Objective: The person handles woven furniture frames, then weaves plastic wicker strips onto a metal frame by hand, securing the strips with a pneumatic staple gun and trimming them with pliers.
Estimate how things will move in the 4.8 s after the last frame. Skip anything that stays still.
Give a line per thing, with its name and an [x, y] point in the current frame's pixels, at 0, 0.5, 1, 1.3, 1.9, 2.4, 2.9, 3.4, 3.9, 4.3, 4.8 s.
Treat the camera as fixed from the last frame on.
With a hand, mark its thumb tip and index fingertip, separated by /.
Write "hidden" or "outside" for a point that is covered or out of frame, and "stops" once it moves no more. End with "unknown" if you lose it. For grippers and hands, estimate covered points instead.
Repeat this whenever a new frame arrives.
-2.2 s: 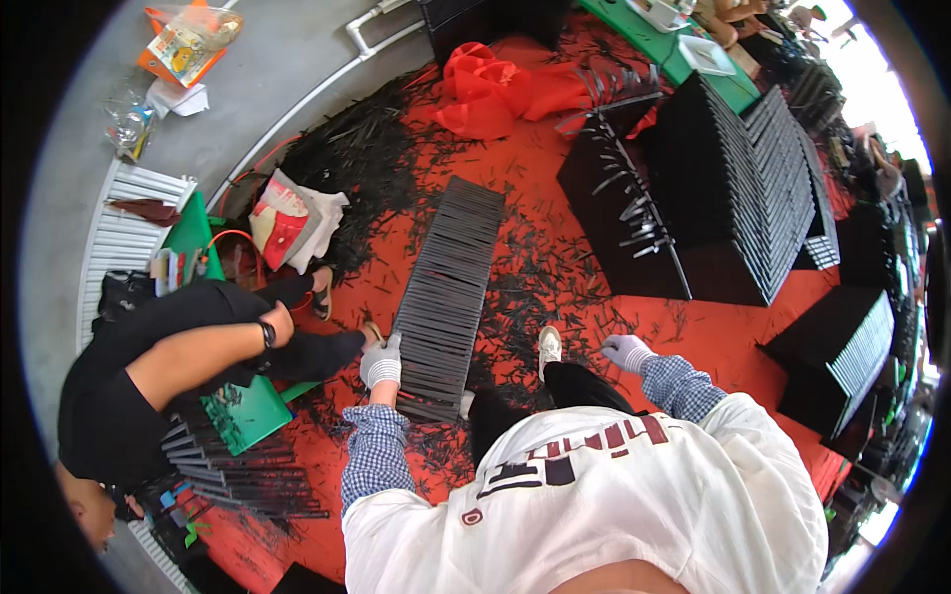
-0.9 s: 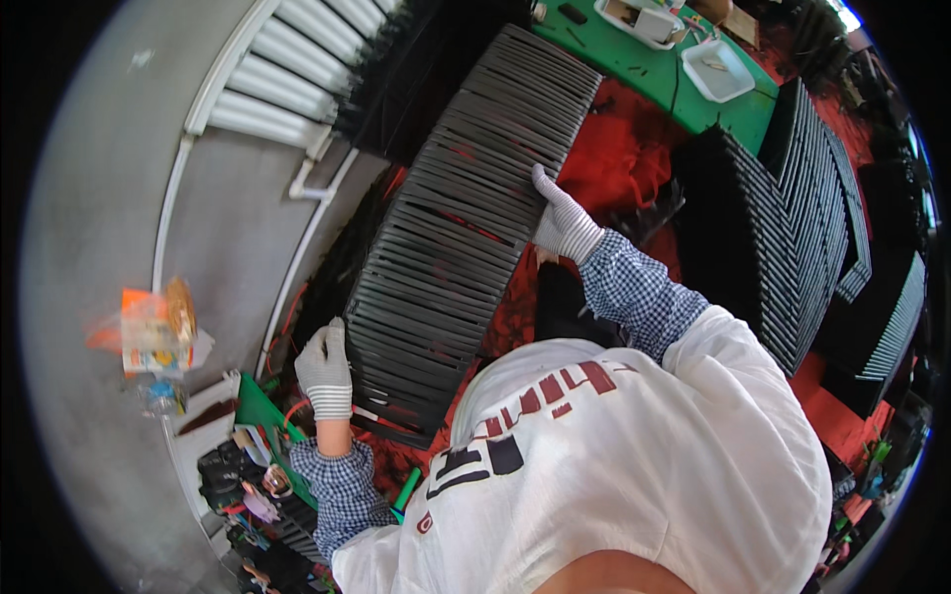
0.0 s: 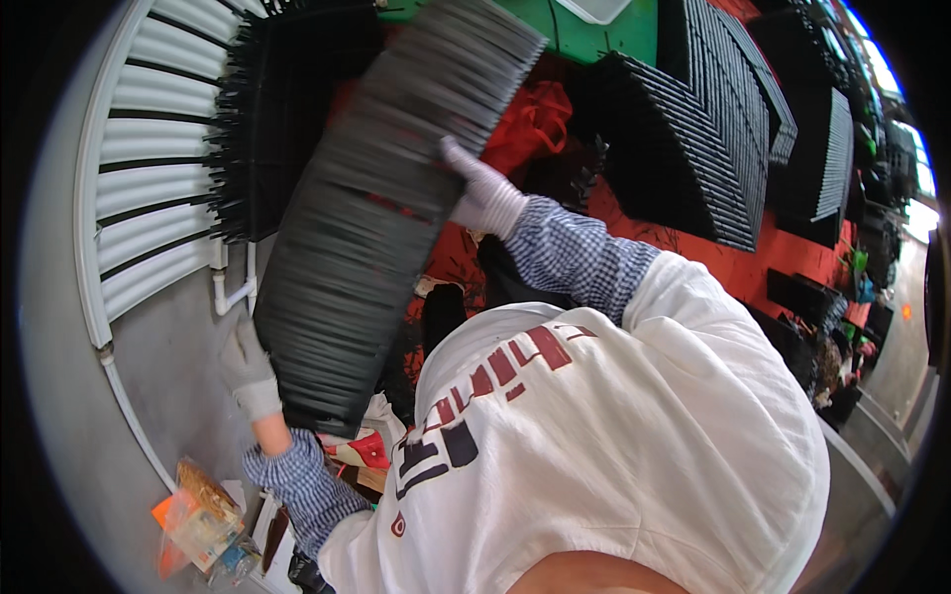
long black strap-woven metal frame: [379, 200] [311, 279] [328, 278] [321, 267] [284, 229] [276, 269] [316, 215] [289, 215] [256, 307] [341, 458] [479, 568]
left hand: [244, 319]/[244, 315] [255, 418]/[256, 416] [242, 370]/[247, 366] [220, 329]/[228, 332] [178, 256]/[181, 264] [329, 432]/[328, 422] [385, 325]/[385, 316] [392, 287]/[396, 278] [373, 376]/[382, 347] outside [485, 565]/[484, 548]
right hand: [447, 137]/[416, 147] [322, 268]/[313, 269] [367, 225]/[350, 219] [385, 159]/[377, 144] [342, 85]/[324, 97] [279, 150]/[263, 162] [290, 133]/[259, 92] [265, 63]/[216, 17] [206, 184]/[202, 188] [328, 451]/[309, 442] outside

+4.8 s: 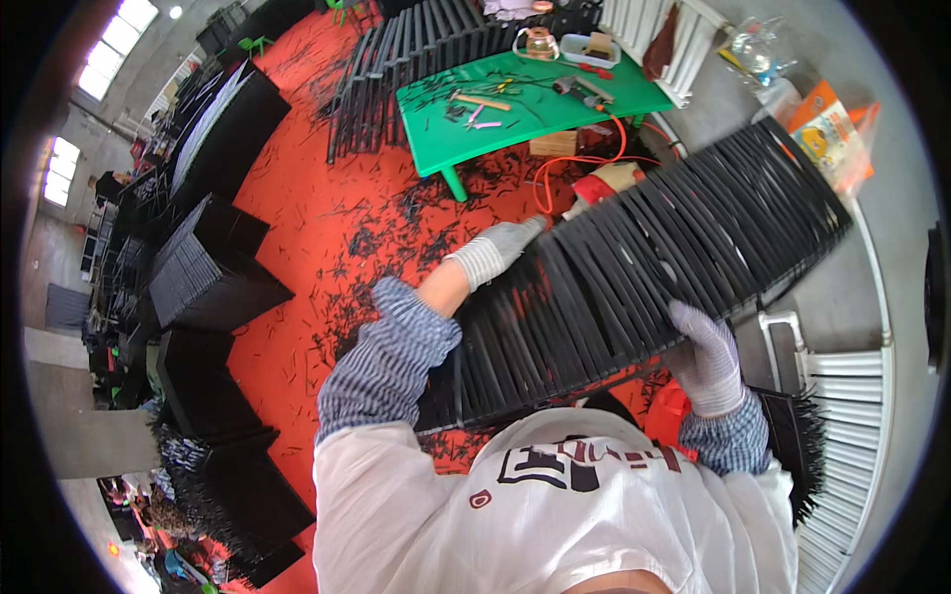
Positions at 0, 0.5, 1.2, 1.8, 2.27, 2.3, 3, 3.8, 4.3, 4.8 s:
long black strap-woven metal frame: [624, 282] [340, 113] [292, 107] [338, 26] outside outside [436, 4] [431, 14] [409, 2] [414, 2]
left hand: [535, 218]/[534, 234] [270, 172]/[282, 173] [252, 151]/[258, 167] [320, 35]/[321, 36] outside outside [436, 1]/[427, 2] [380, 2]/[385, 2] [411, 32]/[399, 46] [433, 16]/[426, 31]
right hand: [683, 306]/[668, 263] [388, 95]/[391, 105] [375, 139]/[392, 157] [418, 75]/[415, 96] [439, 42]/[431, 56] [441, 41]/[433, 55] [463, 50]/[455, 59] outside/[489, 8] [446, 23]/[462, 9] outside

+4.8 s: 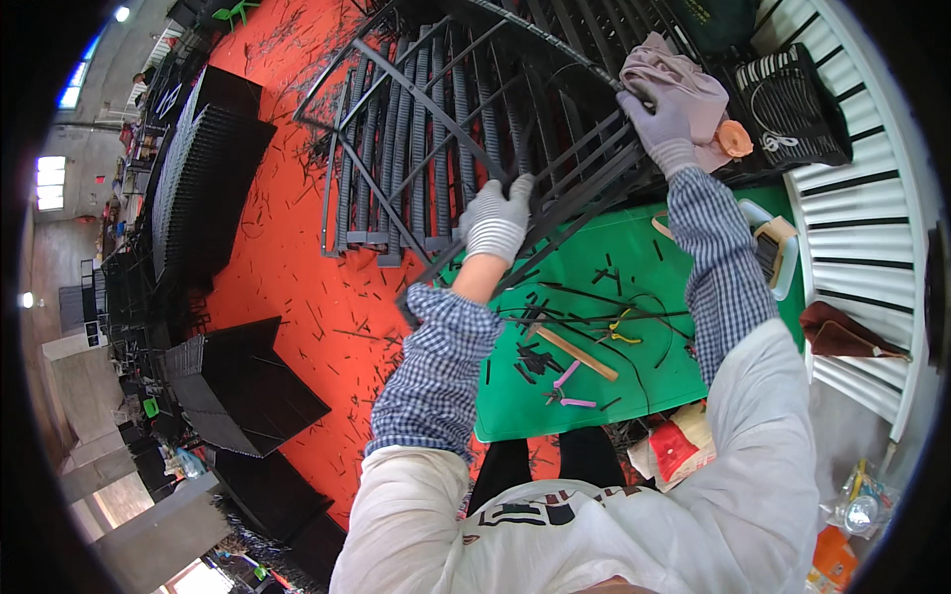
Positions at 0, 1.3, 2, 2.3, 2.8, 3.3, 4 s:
long black strap-woven metal frame: [475, 126] [523, 135] [472, 162] [472, 162] hidden hidden hidden
left hand: [526, 174]/[503, 195] [502, 216]/[500, 208] [447, 450]/[447, 446] [423, 425]/[418, 418] unknown
right hand: [619, 93]/[632, 79] [662, 318]/[671, 302] [604, 503]/[607, 500] [564, 534]/[570, 529] [537, 582]/[537, 579] outside/[493, 592] outside/[497, 591]

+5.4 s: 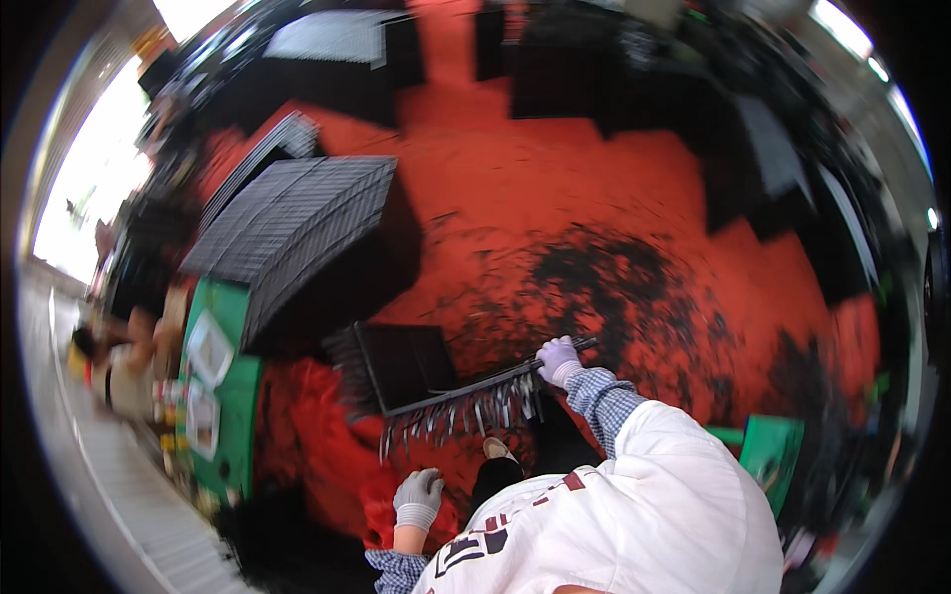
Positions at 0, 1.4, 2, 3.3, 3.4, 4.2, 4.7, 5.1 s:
L-shaped black wicker panel with loose strip ends: [438, 386] [604, 423] [614, 460] stops
left hand: [441, 477]/[435, 469] [621, 475]/[621, 469] [614, 516]/[610, 509] [599, 495]/[597, 490] [599, 495]/[597, 490] [600, 489]/[598, 482] [603, 477]/[601, 469] [611, 474]/[613, 469]
right hand: [540, 365]/[542, 356] [677, 469]/[675, 462] [681, 527]/[686, 522] [654, 541]/[654, 534] [654, 541]/[655, 534] [647, 543]/[648, 539] [658, 529]/[660, 525] [658, 520]/[659, 518]

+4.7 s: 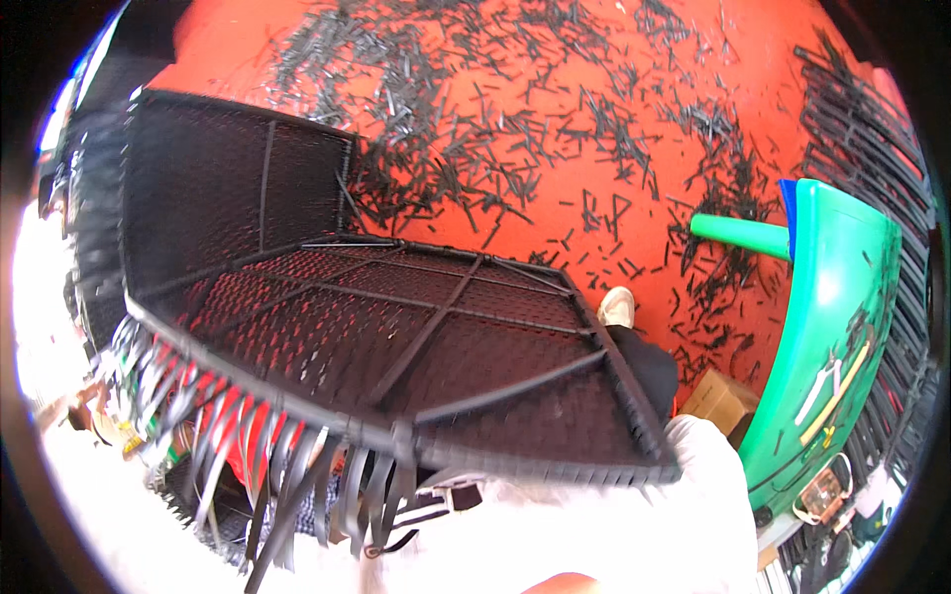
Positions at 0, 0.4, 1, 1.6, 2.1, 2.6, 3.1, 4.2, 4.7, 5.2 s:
L-shaped black wicker panel with loose strip ends: [357, 327] [357, 327] [362, 257] [373, 335] [389, 362] [410, 376] [418, 385] [421, 380] [414, 399] [417, 398]
left hand: [376, 364]/[368, 346] [333, 368]/[329, 358] [301, 208]/[292, 167] [368, 430]/[353, 389] [500, 587]/[515, 499] [496, 446]/[532, 422] [506, 493]/[536, 454] [514, 495]/[547, 454] [511, 472]/[505, 449] [515, 474]/[512, 461]
right hand: [653, 410]/[657, 401] [647, 397]/[653, 389] [615, 464]/[638, 469] [604, 454]/[640, 440] [617, 462]/[653, 455] [615, 468]/[643, 466] [529, 489]/[522, 498] [525, 491]/[527, 492] [542, 525]/[545, 535] [530, 504]/[528, 517]

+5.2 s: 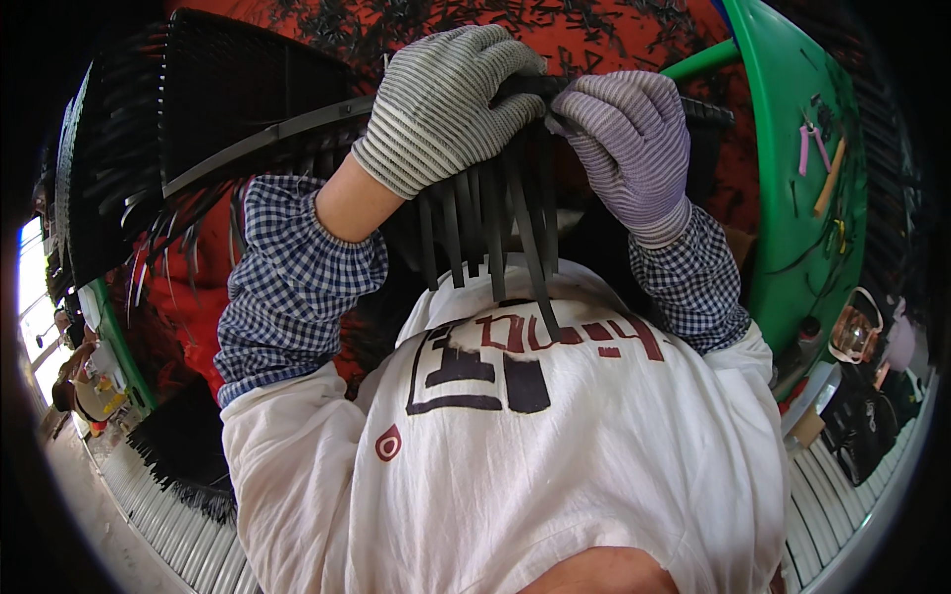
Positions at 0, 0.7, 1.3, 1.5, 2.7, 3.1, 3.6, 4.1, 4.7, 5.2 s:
L-shaped black wicker panel with loose strip ends: [416, 163] [387, 170] [425, 143] [507, 136] [467, 82] [467, 82] [472, 94] [473, 91] [470, 103] [494, 99]
bunch of long black wicker strips: [835, 223] [835, 223] [835, 223] [835, 223] [835, 223] [853, 184] [854, 172] hidden hidden [806, 56]
left hand: [533, 94]/[527, 58] [525, 108]/[503, 65] [542, 86]/[514, 54] [531, 78]/[504, 65] [448, 40]/[441, 24] [441, 43]/[440, 25] [441, 52]/[433, 32] [455, 50]/[445, 30] [459, 54]/[434, 44] [483, 50]/[468, 34]
right hand: [559, 127]/[561, 97] [530, 77]/[531, 62] [614, 1]/outside [752, 75]/[750, 66] [820, 148]/[833, 158] [835, 193]/[854, 213] [844, 177]/[846, 181] unknown

